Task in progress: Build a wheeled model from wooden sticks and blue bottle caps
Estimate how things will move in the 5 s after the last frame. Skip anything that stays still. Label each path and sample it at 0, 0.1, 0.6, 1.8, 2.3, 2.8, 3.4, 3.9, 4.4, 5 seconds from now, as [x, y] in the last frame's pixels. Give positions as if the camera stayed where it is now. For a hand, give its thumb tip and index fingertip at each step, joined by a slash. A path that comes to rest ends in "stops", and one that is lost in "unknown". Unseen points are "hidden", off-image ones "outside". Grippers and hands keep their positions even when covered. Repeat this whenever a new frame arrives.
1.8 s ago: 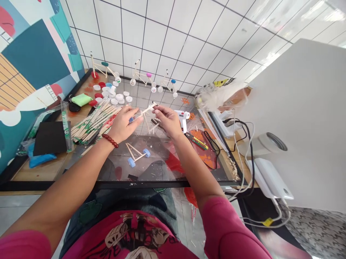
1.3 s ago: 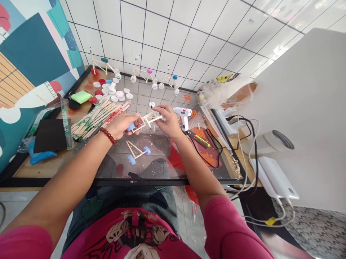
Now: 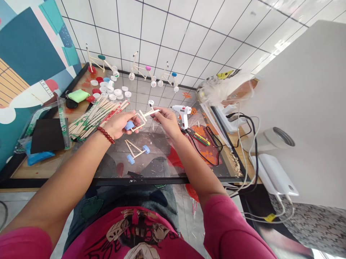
wooden stick bike frame with blue seat and handlebar: [142, 119] [142, 119] [144, 112] [147, 115] [150, 118] [141, 115] [136, 117] [139, 116] stops
left hand: [140, 113]/[138, 122] [140, 113]/[139, 122] [137, 107]/[138, 118] [144, 124]/[140, 123] [146, 125]/[141, 123] [146, 116]/[142, 117] [140, 109]/[136, 107] [142, 110]/[137, 111] [143, 111]/[137, 112] [144, 113]/[136, 114]
right hand: [153, 111]/[151, 110] [152, 111]/[151, 111] [158, 105]/[154, 109] [156, 109]/[154, 111] [154, 111]/[151, 110] [145, 116]/[145, 109] [139, 120]/[139, 124] [143, 118]/[141, 122] [133, 129]/[145, 112] [139, 125]/[144, 116]

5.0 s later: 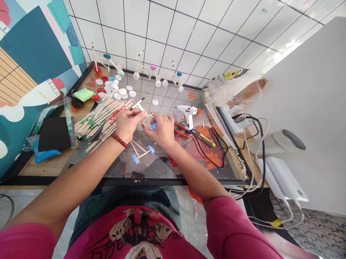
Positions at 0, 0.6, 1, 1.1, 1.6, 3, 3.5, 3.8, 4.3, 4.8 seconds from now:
white hot glue gun: [188, 112] [188, 112] [188, 112] [188, 112] [188, 112] [189, 108] [188, 109] [170, 117] [165, 120] [166, 119]
left hand: [149, 112]/[142, 114] [150, 114]/[144, 114] [150, 113]/[145, 115] [150, 114]/[145, 115] [152, 118]/[149, 116] [140, 117]/[142, 114] stops
right hand: [144, 125]/[149, 116] [144, 124]/[149, 117] [145, 124]/[149, 116] [145, 124]/[149, 117] [146, 123]/[151, 115] [184, 111]/[184, 113] [183, 114]/[178, 114] [167, 123]/[166, 119] [163, 125]/[164, 122] [164, 124]/[164, 121]

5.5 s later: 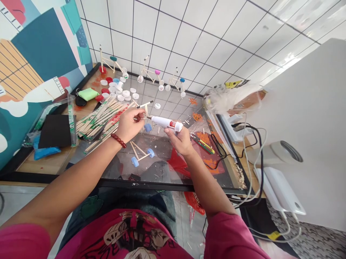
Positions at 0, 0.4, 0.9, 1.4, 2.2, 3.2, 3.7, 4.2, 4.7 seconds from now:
wooden stick bike frame with blue seat and handlebar: [146, 115] [146, 115] [146, 115] [146, 115] [146, 115] [145, 113] [145, 100] [148, 103] [145, 99]
white hot glue gun: [168, 124] [168, 123] [168, 124] [169, 123] [168, 125] [171, 124] [186, 120] [194, 123] [192, 123]
left hand: [143, 120]/[147, 116] [143, 120]/[147, 116] [143, 120]/[147, 116] [143, 120]/[147, 117] [142, 121]/[147, 116] [143, 119]/[147, 116] [145, 115]/[154, 112] [146, 118]/[166, 114] [143, 114]/[157, 111]
right hand: [166, 129]/[166, 125] [166, 129]/[166, 126] [165, 129]/[166, 125] [167, 130]/[167, 125] [166, 130]/[167, 127] [168, 129]/[169, 126] [183, 128]/[181, 126] [187, 133]/[182, 132] [185, 133]/[180, 132]

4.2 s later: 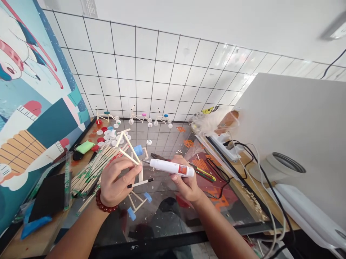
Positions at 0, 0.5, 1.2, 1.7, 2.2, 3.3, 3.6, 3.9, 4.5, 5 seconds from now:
wooden stick bike frame with blue seat and handlebar: [133, 156] [130, 152] [132, 152] [136, 155] [136, 156] [136, 157] [137, 160] [138, 162] [139, 163] [139, 166]
white hot glue gun: [173, 168] [172, 167] [167, 164] [166, 164] [163, 168] [166, 166] [166, 165] [168, 163] [170, 160] [169, 162]
left hand: [135, 167]/[147, 165] [131, 164]/[141, 163] [135, 162]/[136, 159] [137, 161]/[133, 157] [137, 160]/[132, 156] [138, 163]/[135, 154] [136, 164]/[135, 156] [138, 166]/[138, 158] [138, 167]/[138, 159] [138, 170]/[140, 162]
right hand: [172, 176]/[170, 172] [172, 175]/[169, 173] [166, 171]/[165, 166] [162, 172]/[163, 166] [161, 175]/[161, 169] [165, 173]/[165, 170] [165, 172]/[165, 169] [167, 169]/[166, 170] [169, 165]/[168, 169] [170, 167]/[168, 171]

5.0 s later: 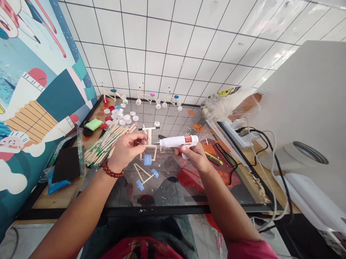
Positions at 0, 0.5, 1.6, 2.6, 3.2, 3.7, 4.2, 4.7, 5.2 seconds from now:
wooden stick bike frame with blue seat and handlebar: [149, 144] [149, 144] [149, 140] [144, 133] [142, 133] [143, 135] [144, 135] [154, 144] [158, 150]
white hot glue gun: [180, 142] [180, 142] [177, 144] [178, 140] [182, 136] [193, 130] [187, 128] [190, 131] [190, 131]
left hand: [148, 147]/[150, 140] [148, 149]/[151, 142] [147, 145]/[148, 137] [145, 141]/[146, 137] [142, 137]/[139, 131] [143, 138]/[141, 131] [144, 139]/[141, 131] [153, 147]/[153, 139] [156, 151]/[160, 141]
right hand: [180, 147]/[178, 151] [180, 146]/[179, 152] [177, 150]/[175, 148] [177, 145]/[173, 143] [181, 139]/[175, 142] [188, 133]/[190, 129] [184, 133]/[190, 128] [168, 141]/[165, 138] [168, 139]/[167, 137]

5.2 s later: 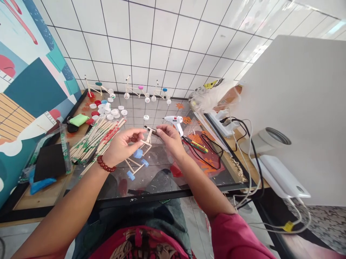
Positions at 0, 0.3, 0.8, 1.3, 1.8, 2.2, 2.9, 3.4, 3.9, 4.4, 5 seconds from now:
left hand: [143, 142]/[147, 133] [144, 141]/[146, 133] [149, 137]/[148, 142] [147, 136]/[146, 138] [145, 135]/[144, 139] [143, 135]/[143, 137] [143, 137]/[143, 139] [143, 137]/[143, 140] [143, 137]/[143, 141] [143, 137]/[143, 140] [148, 147]/[146, 136]
right hand: [155, 130]/[155, 128] [152, 133]/[151, 137] [156, 129]/[156, 134] [155, 131]/[156, 136] [153, 132]/[152, 136] [151, 134]/[151, 137] [150, 136]/[150, 139] [150, 137]/[150, 140] [150, 137]/[150, 140] [150, 136]/[150, 139] [153, 134]/[152, 136]

